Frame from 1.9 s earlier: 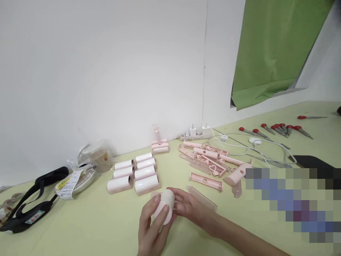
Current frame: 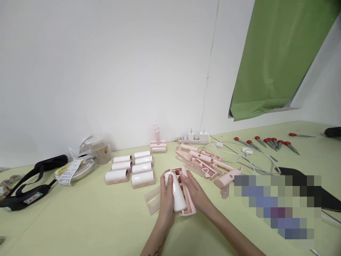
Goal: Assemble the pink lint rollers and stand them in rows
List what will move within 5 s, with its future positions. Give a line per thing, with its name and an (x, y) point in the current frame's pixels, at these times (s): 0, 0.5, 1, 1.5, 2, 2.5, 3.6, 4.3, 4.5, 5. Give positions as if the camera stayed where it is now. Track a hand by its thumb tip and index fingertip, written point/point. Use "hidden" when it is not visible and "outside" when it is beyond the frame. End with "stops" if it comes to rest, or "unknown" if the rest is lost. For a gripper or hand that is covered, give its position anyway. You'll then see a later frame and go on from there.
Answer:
white adhesive roll: (176, 192) (171, 191) (180, 217) (170, 219) (161, 187) (157, 203) (171, 208) (174, 211) (175, 214) (173, 214)
translucent roller cover: (153, 201) (153, 201) (153, 201) (153, 201) (157, 200) (160, 209) (172, 213) (176, 215) (177, 218) (174, 220)
pink roller frame: (188, 192) (182, 196) (192, 218) (182, 214) (159, 177) (152, 195) (168, 200) (168, 209) (169, 212) (170, 204)
translucent tube handle: (188, 192) (188, 192) (188, 192) (188, 192) hidden hidden (171, 194) stops
left hand: (170, 175)/(172, 171) (185, 188)/(170, 169) (188, 242)/(185, 213) (181, 232)/(178, 197) (157, 210)/(141, 179) (156, 210)/(149, 189) (162, 216)/(160, 195) (170, 223)/(161, 210) (176, 229)/(165, 219) (163, 225)/(161, 208)
right hand: (182, 175)/(175, 171) (180, 179)/(175, 174) (198, 221)/(194, 221) (195, 237)/(176, 210) (164, 179)/(157, 173) (157, 196)/(149, 191) (175, 194)/(177, 194) (167, 202)/(166, 202) (169, 203)/(168, 202) (175, 165)/(176, 166)

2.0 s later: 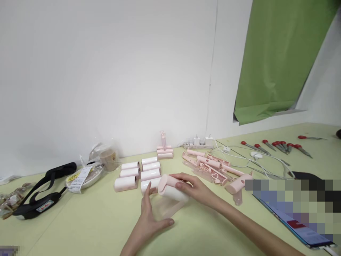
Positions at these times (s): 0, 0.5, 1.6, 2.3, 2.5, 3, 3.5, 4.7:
white adhesive roll: (175, 192) (170, 209) (184, 215) (187, 218) (189, 221) (186, 221) (187, 226) (187, 227)
translucent roller cover: (169, 206) (173, 216) (185, 220) (190, 223) (191, 226) (189, 227) (188, 231) (187, 233)
pink roller frame: (172, 182) (165, 201) (180, 206) (181, 216) (182, 220) (182, 211) (188, 216) (189, 217)
pink heart-shaped cap: (215, 176) (215, 176) (215, 176) (215, 176) (215, 176) (215, 176) (215, 172) (182, 183)
left hand: (170, 216)/(152, 185) (169, 217)/(159, 195) (175, 224)/(172, 201) (184, 232)/(173, 217) (190, 237)/(178, 227) (176, 233)/(173, 215) (190, 200)/(186, 182) (191, 196)/(184, 186)
right hand: (177, 184)/(169, 178) (170, 202)/(161, 197) (187, 200)/(190, 200) (179, 209)/(179, 208) (182, 210)/(181, 208) (185, 169)/(186, 171) (217, 177)/(212, 170) (177, 183)/(181, 185)

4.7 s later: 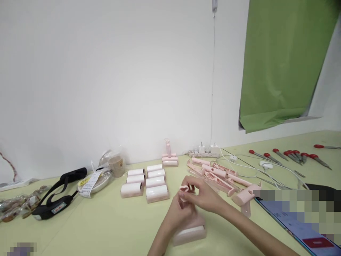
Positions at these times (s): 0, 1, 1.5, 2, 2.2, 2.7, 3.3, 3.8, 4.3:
white adhesive roll: (189, 233) (170, 167) stops
translucent roller cover: (190, 239) (171, 170) stops
pink roller frame: (192, 223) (170, 163) stops
translucent tube handle: (185, 204) (169, 154) stops
pink heart-shaped cap: (184, 188) (168, 145) stops
white adhesive roll: (157, 192) (179, 199) (191, 203) (198, 189) (199, 187) (200, 190) (193, 222) (184, 209) (179, 196)
translucent roller cover: (158, 198) (173, 202) (182, 205) (170, 196) (173, 204) (179, 210) stops
round pink end cap: hidden hidden hidden (180, 188) (180, 188) (173, 180) (180, 198) (171, 193) (167, 201)
round pink end cap: hidden hidden hidden (192, 197) (193, 195) (195, 200) (194, 243) (188, 228) (194, 193)
right hand: (180, 188)/(184, 191) (174, 169)/(172, 166) (188, 190)/(179, 203) (194, 187)/(192, 188) (196, 187)/(192, 186) (199, 191)/(193, 189) (187, 222)/(181, 229) (188, 202)/(182, 213) (193, 196)/(187, 184)

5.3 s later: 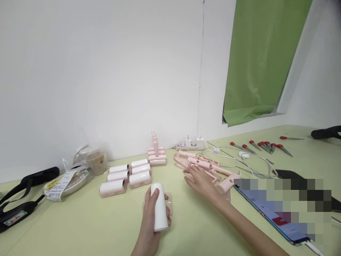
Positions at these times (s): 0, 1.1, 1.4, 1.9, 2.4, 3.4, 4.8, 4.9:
white adhesive roll: (159, 208) (142, 199) (132, 195) (134, 195) (138, 197) (167, 211) (172, 193) (172, 191)
translucent roller cover: (169, 208) (169, 208) (169, 208) (169, 208) (169, 208) (169, 208) (169, 208) (158, 205)
pink roller frame: (188, 154) (188, 154) (188, 154) (183, 154) (179, 158) (178, 214) (181, 191) (181, 187)
translucent tube handle: (189, 176) (180, 174) (182, 182) (187, 183) stops
left hand: (160, 189)/(160, 190) (140, 184)/(146, 183) (130, 182)/(134, 178) (133, 183)/(136, 180) (136, 184)/(139, 182) (178, 229)/(170, 193) (154, 213)/(147, 182) (155, 216)/(150, 188)
right hand: (187, 178)/(184, 173) (188, 177)/(190, 177) (189, 186)/(193, 184) (181, 158)/(182, 156) (174, 152)/(173, 153) (181, 207)/(175, 200) (181, 180)/(174, 175) (178, 177)/(174, 172)

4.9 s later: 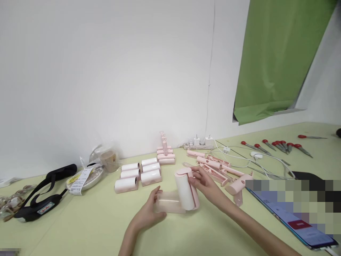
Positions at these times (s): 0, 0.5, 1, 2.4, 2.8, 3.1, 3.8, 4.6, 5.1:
white adhesive roll: (184, 191) (183, 212) (189, 213) (189, 214) (184, 215) (187, 218) (189, 218) (188, 220) (193, 224)
translucent roller cover: (169, 202) (184, 218) (189, 219) (189, 219) (185, 220) (188, 223) (189, 223) (188, 225) (194, 230)
pink roller frame: (192, 187) (177, 202) (188, 204) (188, 205) (182, 205) (188, 208) (191, 209) (191, 210) (195, 214)
translucent tube handle: (199, 183) (199, 183) (196, 182) (187, 198) (181, 192) (181, 191) (186, 197) (183, 196) (185, 198)
pink heart-shaped cap: hidden hidden hidden hidden hidden (210, 160) (192, 170) (184, 177) (187, 180)
left hand: (167, 212)/(161, 186) (182, 221)/(178, 198) (181, 220)/(177, 198) (182, 219)/(177, 201) (177, 226)/(172, 201) (192, 198)/(179, 169) (194, 191)/(193, 192) (188, 193)/(190, 191) (173, 181)/(184, 192)
right hand: (190, 177)/(185, 172) (175, 206)/(173, 201) (198, 183)/(198, 180) (186, 198)/(187, 194) (206, 162)/(205, 164) (210, 169)/(208, 170) (190, 174)/(186, 173) (176, 181)/(180, 184) (174, 182)/(172, 185)

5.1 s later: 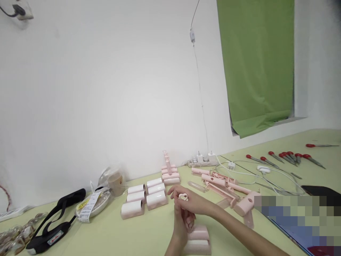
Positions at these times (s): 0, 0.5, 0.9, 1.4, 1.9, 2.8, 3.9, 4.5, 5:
white adhesive roll: (197, 246) (197, 237) (195, 241) (187, 231) (174, 186) stops
translucent roller cover: (197, 252) (196, 250) (196, 247) (188, 237) (174, 190) stops
pink roller frame: (198, 234) (195, 228) (195, 232) (187, 222) (173, 181) stops
translucent tube handle: (188, 218) (188, 219) (188, 219) (185, 209) (171, 171) stops
pink heart-shaped cap: (183, 197) (181, 193) (181, 198) (182, 195) (168, 162) stops
white adhesive roll: (132, 208) (132, 208) (132, 208) (132, 208) (133, 208) (195, 222) (199, 233) (183, 215) (191, 215)
translucent roller cover: (133, 214) (133, 214) (133, 214) (133, 214) (134, 215) (180, 217) (181, 211) stops
round pink end cap: hidden hidden hidden hidden hidden hidden (178, 209) (174, 211) (190, 226)
round pink end cap: hidden hidden hidden hidden hidden hidden (196, 245) (195, 219) hidden
left hand: (175, 200)/(188, 213) (183, 197)/(189, 204) (182, 202)/(188, 213) (170, 194)/(177, 194) (135, 215)/(122, 208) (183, 196)/(177, 198) (176, 210)/(179, 206) (177, 220)/(175, 209) (193, 231)/(185, 216)
right hand: (177, 202)/(174, 204) (177, 209)/(168, 211) (177, 203)/(175, 202) (201, 234)/(190, 222) (179, 184)/(178, 171) (190, 207)/(182, 215) (189, 224)/(186, 233) (194, 200)/(186, 204) (196, 235)/(188, 194)

